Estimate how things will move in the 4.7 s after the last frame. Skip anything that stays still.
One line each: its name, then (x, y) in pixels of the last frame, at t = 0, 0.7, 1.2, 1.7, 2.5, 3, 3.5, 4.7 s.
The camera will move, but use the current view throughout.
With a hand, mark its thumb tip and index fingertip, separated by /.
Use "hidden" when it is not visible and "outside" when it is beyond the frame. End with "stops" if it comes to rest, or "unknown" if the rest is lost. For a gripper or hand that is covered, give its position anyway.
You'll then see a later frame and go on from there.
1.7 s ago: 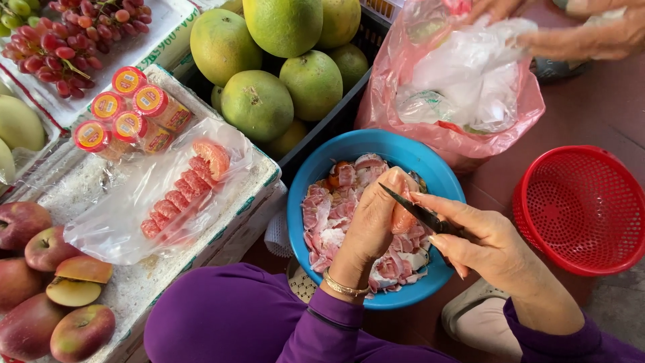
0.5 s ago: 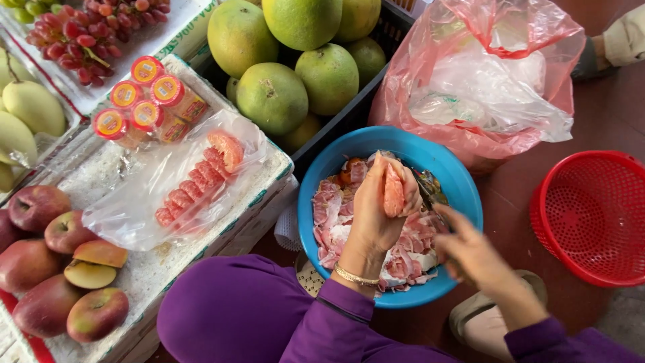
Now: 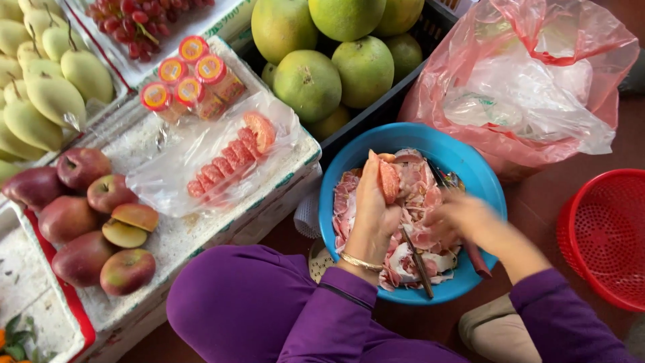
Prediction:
black-bladed knife with wooden handle: (418, 265) (418, 265) (418, 265) (418, 265) (462, 277) (497, 247) (495, 266) (490, 244)
pink pomelo segment: (388, 182) (300, 172) (278, 156) (257, 142) stops
pink pomelo segment: hidden hidden hidden hidden (411, 181) (417, 173) (438, 184) (455, 206)
left hand: (369, 154)/(391, 158) (250, 163)/(266, 140) (220, 172)/(222, 161) (283, 166)/(289, 153) (430, 193)/(421, 193) (407, 170)/(413, 173) (430, 155)/(432, 170) (449, 166)/(448, 190)
right hand: (443, 206)/(435, 195) (301, 171)/(291, 154) (231, 121)/(237, 113) (374, 142)/(368, 131) (467, 292)/(451, 264) (500, 242)/(477, 228) (484, 253)/(479, 214) (464, 249)/(481, 208)

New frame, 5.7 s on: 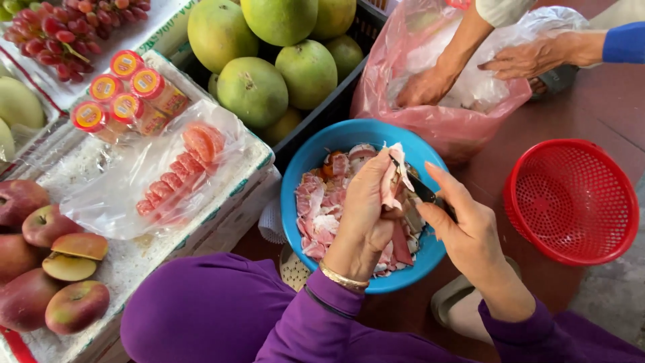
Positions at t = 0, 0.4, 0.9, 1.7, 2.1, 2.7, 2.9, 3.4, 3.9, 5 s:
black-bladed knife with wooden handle: (428, 197) (438, 206) (447, 171) (381, 263) stops
pink pomelo segment: (392, 178) (394, 184) (399, 215) (378, 173) (380, 177) (388, 178) (392, 175) (396, 175) (393, 174) (367, 169)
left hand: (390, 143)/(386, 170) (392, 155)/(395, 156) (404, 204)/(415, 208) (361, 157)/(382, 158) (360, 158)/(382, 161) (376, 159)/(388, 174) (375, 159)/(400, 163) (384, 168)/(395, 149) (386, 159)/(401, 147) (367, 161)/(359, 142)
right hand: (421, 206)/(427, 166) (432, 191)/(419, 170) (455, 161)/(434, 147) (395, 179)/(391, 169) (398, 181)/(390, 181) (402, 176)/(399, 191) (408, 179)/(403, 188) (418, 171)/(410, 175) (411, 177)/(403, 180) (378, 192)/(377, 196)

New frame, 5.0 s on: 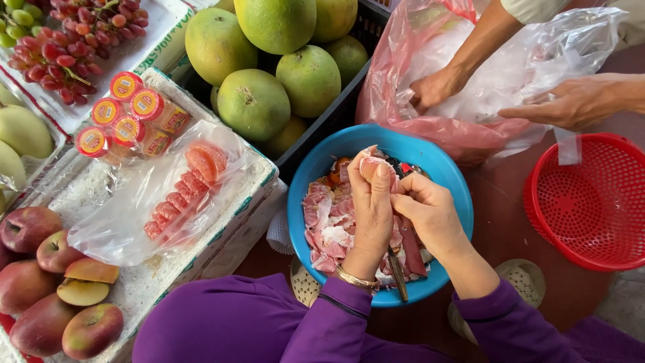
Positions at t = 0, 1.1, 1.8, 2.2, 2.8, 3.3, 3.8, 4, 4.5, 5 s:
pink pomelo segment: (380, 173) (407, 178) (415, 171) (416, 172) (418, 180) (404, 175) (404, 176) (403, 176) (411, 181) (421, 179)
left hand: (379, 167)/(371, 146) (396, 166)/(383, 154) (406, 167)/(397, 159) (410, 168)/(399, 160) (405, 168)/(407, 160) (418, 174)/(399, 154) (429, 175)/(405, 157) (426, 175)/(404, 156) (435, 184)/(417, 157) (426, 181)/(424, 164)
right hand: (394, 197)/(392, 201) (427, 176)/(425, 172) (445, 169)/(435, 166) (448, 174)/(437, 168) (446, 178)/(440, 179) (438, 175)/(434, 169) (437, 173)/(434, 169) (438, 170)/(434, 171) (441, 182)/(436, 180) (445, 179)/(439, 175)

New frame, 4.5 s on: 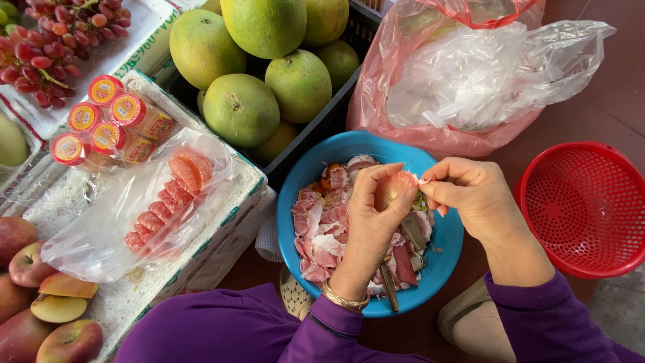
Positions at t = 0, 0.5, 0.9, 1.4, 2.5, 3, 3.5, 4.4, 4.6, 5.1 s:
pink pomelo segment: (397, 189) (407, 187) (404, 184) (407, 186) (373, 181) (372, 183) (364, 184) (371, 189) (376, 191) (380, 193)
left hand: (421, 192)/(403, 166) (412, 190)/(410, 172) (411, 191)/(406, 168) (408, 185)/(416, 173) (363, 173)/(358, 159) (366, 171)/(370, 160) (336, 170)/(362, 151) (353, 168)/(369, 155) (358, 168)/(378, 159) (362, 171)/(383, 168)
right hand: (427, 190)/(422, 188) (431, 186)/(425, 183) (421, 188)/(419, 182) (420, 189)/(418, 184) (378, 205)/(380, 207) (417, 172)/(417, 175) (392, 226)/(402, 212) (382, 193)/(382, 185) (393, 188)/(388, 187) (392, 195)/(388, 192)

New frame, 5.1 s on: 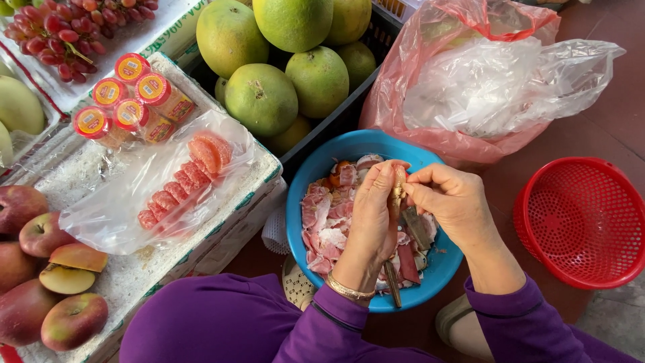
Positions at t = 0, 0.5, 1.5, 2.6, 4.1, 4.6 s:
pink pomelo segment: (398, 188) (397, 186) (392, 185) (389, 188) stops
left hand: (384, 165)/(402, 164) (383, 164)/(399, 163) (377, 163)/(383, 162) (368, 164)/(386, 159) (366, 166)/(376, 161) (366, 165)/(383, 169)
right hand: (409, 191)/(405, 188) (405, 186)/(405, 183) (406, 191)/(404, 180) (406, 195)/(403, 194) (427, 176)/(425, 186) (446, 190)/(440, 196)

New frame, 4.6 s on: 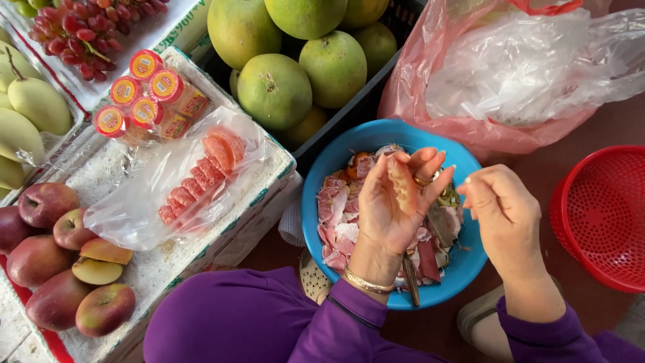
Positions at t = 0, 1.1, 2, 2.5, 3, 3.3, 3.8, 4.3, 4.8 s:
black-bladed knife with wooden handle: (410, 276) (410, 276) (458, 241) (482, 223) (455, 249) (455, 248) (449, 249) (441, 243) (460, 249)
pink pomelo segment: (402, 185) (407, 180) (380, 180) (387, 178) (394, 189) (394, 192) (395, 195) (405, 198) (403, 203)
left hand: (383, 156)/(401, 162) (389, 161)/(418, 155) (356, 146)/(384, 143) (359, 143)/(398, 141) (375, 151)/(404, 162) (374, 151)/(404, 163) (372, 157)/(403, 167) (380, 162)/(411, 175) (382, 160)/(408, 172)
right hand: (473, 185)/(465, 191) (419, 189)/(420, 181) (401, 266)/(400, 240) (498, 233)/(467, 210) (461, 276)/(461, 234) (459, 274)/(463, 233) (445, 269)/(456, 229) (435, 258)/(447, 223) (459, 278)/(453, 219)

